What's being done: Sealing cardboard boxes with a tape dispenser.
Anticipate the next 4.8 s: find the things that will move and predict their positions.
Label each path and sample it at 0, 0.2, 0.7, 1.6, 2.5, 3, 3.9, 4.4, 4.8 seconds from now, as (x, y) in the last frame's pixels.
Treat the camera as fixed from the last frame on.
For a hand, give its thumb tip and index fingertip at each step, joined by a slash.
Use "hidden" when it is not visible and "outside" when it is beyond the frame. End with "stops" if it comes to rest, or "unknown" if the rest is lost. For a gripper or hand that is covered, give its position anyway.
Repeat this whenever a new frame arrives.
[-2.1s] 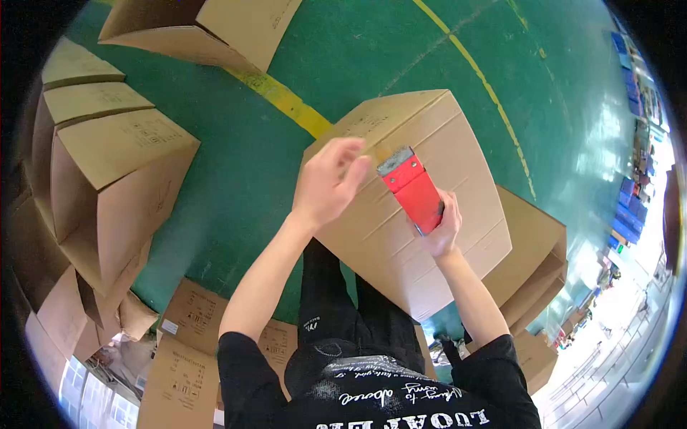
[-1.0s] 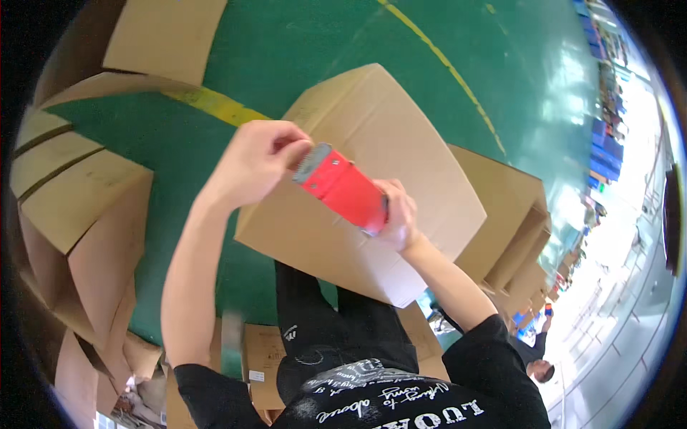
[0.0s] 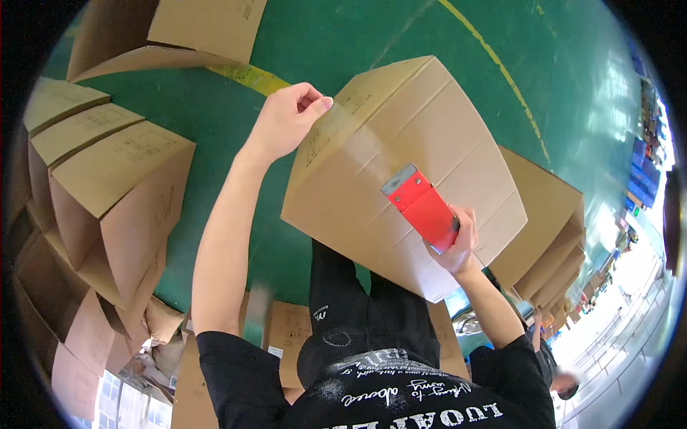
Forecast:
red tape dispenser with yellow tape roll: (422, 208) (421, 203) (418, 196) (409, 200) (394, 192) (396, 197) (478, 280) (478, 275) (477, 274)
large cardboard box with closed flaps: (403, 180) (403, 180) (403, 180) (413, 170) (437, 188) (437, 195) (434, 206) (437, 207) (439, 207)
left hand: (329, 100)/(321, 108) (330, 98)/(324, 104) (334, 107)/(329, 108) (324, 123)/(323, 86) (350, 165)/(342, 106) (339, 186)/(366, 127) (316, 176)/(346, 118) (314, 171)/(349, 117) (416, 260)/(447, 225)
right hand: (427, 227)/(452, 204) (427, 226)/(453, 203) (426, 227)/(450, 195) (419, 223)/(443, 198) (406, 229)/(426, 198) (410, 232)/(423, 199) (484, 295)/(496, 283) (484, 290)/(494, 279) (485, 288)/(493, 276)

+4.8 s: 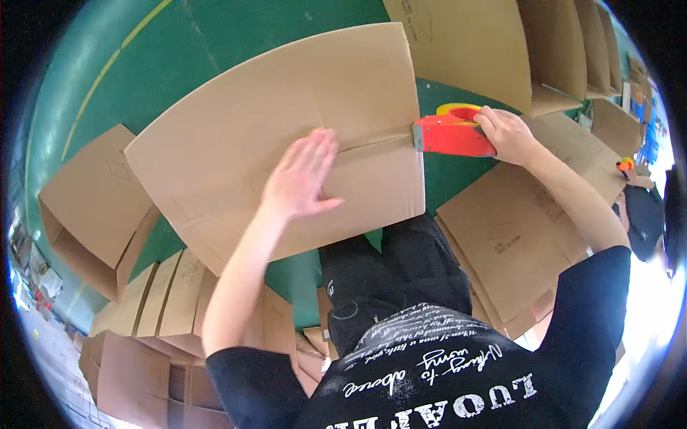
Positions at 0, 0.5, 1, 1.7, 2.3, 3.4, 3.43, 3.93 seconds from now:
red tape dispenser with yellow tape roll: (454, 133) (425, 135) (425, 133) (412, 122) (428, 143) (409, 215) (407, 219) (393, 244)
large cardboard box with closed flaps: (284, 152) (298, 140) (353, 114) (396, 109) (390, 114) (264, 115) stops
left hand: (340, 201)/(331, 141) (350, 195)/(337, 138) (330, 201)/(320, 142) (334, 204)/(347, 148) (344, 199)/(360, 147) (230, 188)/(198, 171) (229, 190)/(197, 173) (235, 196)/(209, 179)
right hand: (487, 138)/(477, 118) (456, 135)/(454, 124) (453, 135)/(451, 124) (427, 132)/(427, 126) (427, 149)/(427, 140) (420, 220)/(419, 203) (419, 225)/(418, 210) (400, 247)/(398, 236)

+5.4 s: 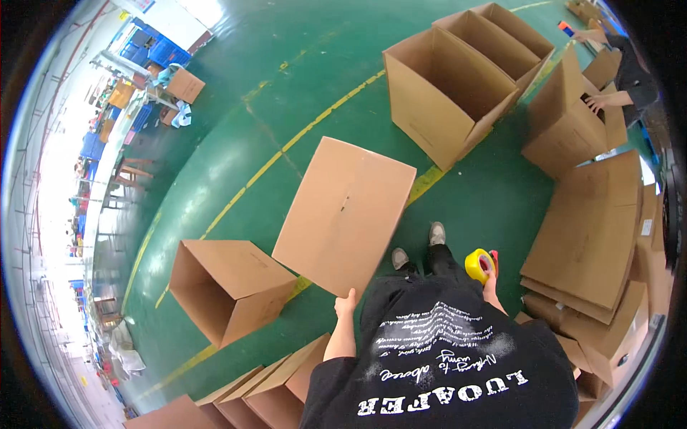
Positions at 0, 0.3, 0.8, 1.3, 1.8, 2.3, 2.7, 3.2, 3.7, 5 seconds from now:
red tape dispenser with yellow tape roll: (481, 265) (485, 268) (481, 280) (491, 282) (502, 271) (498, 219) (477, 189) (468, 166) (459, 156) (499, 168)
large cardboard box with closed flaps: (343, 214) (345, 212) (347, 212) (347, 212) (347, 212) (347, 212) (363, 213) (353, 213) stops
left hand: (356, 288)/(345, 297) (349, 292)/(344, 298) (333, 287)/(329, 290) (329, 238)/(321, 236) (312, 214)/(305, 213) (297, 166)/(264, 164) (407, 180)/(380, 166) (402, 182)/(378, 173) (376, 218)/(375, 219) (465, 140)/(469, 147)
right hand: (486, 270)/(485, 259) (486, 271)/(489, 258) (483, 281)/(478, 279) (492, 285)/(488, 279) (508, 269)/(503, 270) (501, 213)/(499, 217) (482, 185)/(480, 190) (474, 164)/(474, 166) (467, 163)/(469, 152) (509, 190)/(517, 162)

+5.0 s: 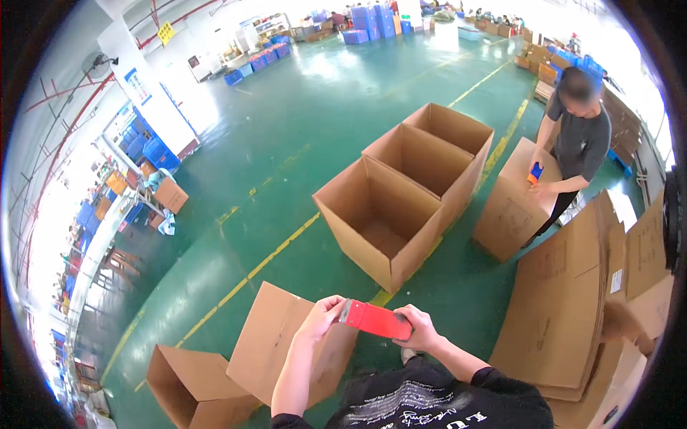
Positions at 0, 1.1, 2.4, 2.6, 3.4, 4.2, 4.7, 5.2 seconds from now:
red tape dispenser with yellow tape roll: (376, 321) (322, 319) (319, 320) (315, 317) (358, 333) (375, 340) (369, 334) (367, 332)
large cardboard box with closed flaps: (288, 345) (288, 345) (301, 342) (300, 339) (300, 339) (298, 342) (300, 340) (296, 322)
left hand: (343, 301)/(348, 305) (258, 281)/(258, 285) (279, 292)/(281, 291) (271, 291)/(269, 288) (261, 292)/(262, 289) (259, 291)/(260, 288) (261, 290)/(255, 283) (340, 327)/(325, 301)
right hand: (391, 337)/(394, 313) (329, 327)/(327, 304) (323, 331)/(324, 309) (319, 329)/(322, 309) (364, 344)/(367, 325) (386, 350)/(386, 333) (383, 345)/(380, 330) (382, 343)/(377, 329)

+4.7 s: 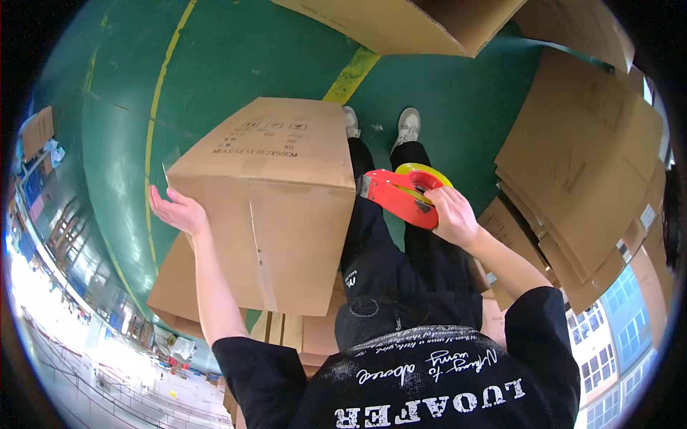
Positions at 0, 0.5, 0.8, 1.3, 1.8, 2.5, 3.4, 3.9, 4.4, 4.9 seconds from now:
red tape dispenser with yellow tape roll: (404, 195) (402, 196) (408, 199) (416, 193) (382, 167) (420, 162) (424, 170) (426, 175) (412, 168) (396, 161)
large cardboard box with closed flaps: (274, 198) (259, 193) (264, 193) (267, 188) (263, 187) (255, 195) (249, 201) stops
left hand: (171, 188)/(156, 185) (342, 184)/(299, 153) (339, 185)/(296, 151) (336, 187)/(291, 153) (331, 184)/(294, 153) (328, 195)/(337, 179) (329, 190)/(323, 181) (326, 190)/(323, 184) (311, 185)/(303, 180) (322, 189)/(312, 165)
right hand: (431, 213)/(430, 195) (431, 213)/(424, 195) (434, 214)/(430, 201) (437, 210)/(434, 195) (381, 194)/(379, 182) (425, 175)/(432, 160) (427, 188)/(437, 172) (425, 185)/(437, 174) (415, 173)/(423, 164) (410, 163)/(412, 153)

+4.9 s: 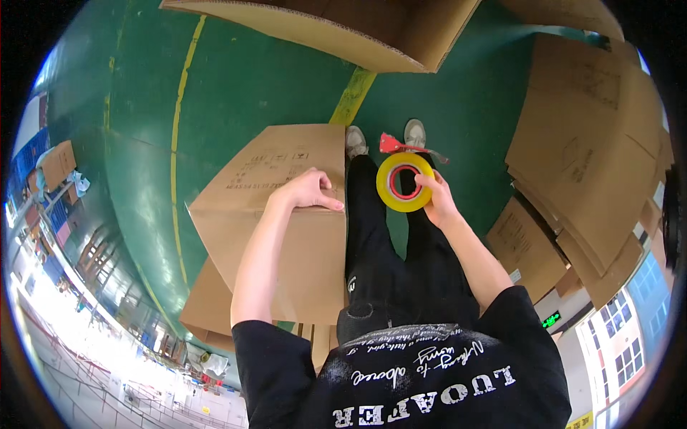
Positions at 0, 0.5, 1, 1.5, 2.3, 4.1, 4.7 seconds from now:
red tape dispenser with yellow tape roll: (406, 176) (400, 171) (389, 176) (419, 163) (431, 173) (365, 164) (362, 178)
large cardboard box with closed flaps: (276, 220) (283, 222) (299, 225) (300, 225) (306, 224) (283, 222) (285, 225)
left hand: (339, 209)/(329, 187) (241, 174)/(226, 165) (185, 201)/(213, 189) (183, 186)/(214, 191) (210, 197)/(208, 196) (362, 221)/(357, 202) (365, 213)/(363, 191)
right hand: (418, 177)/(421, 167) (417, 176)/(406, 168) (405, 177)/(391, 171) (438, 170)/(428, 159) (447, 179)/(435, 173) (389, 169)/(373, 170) (385, 183)/(363, 179)

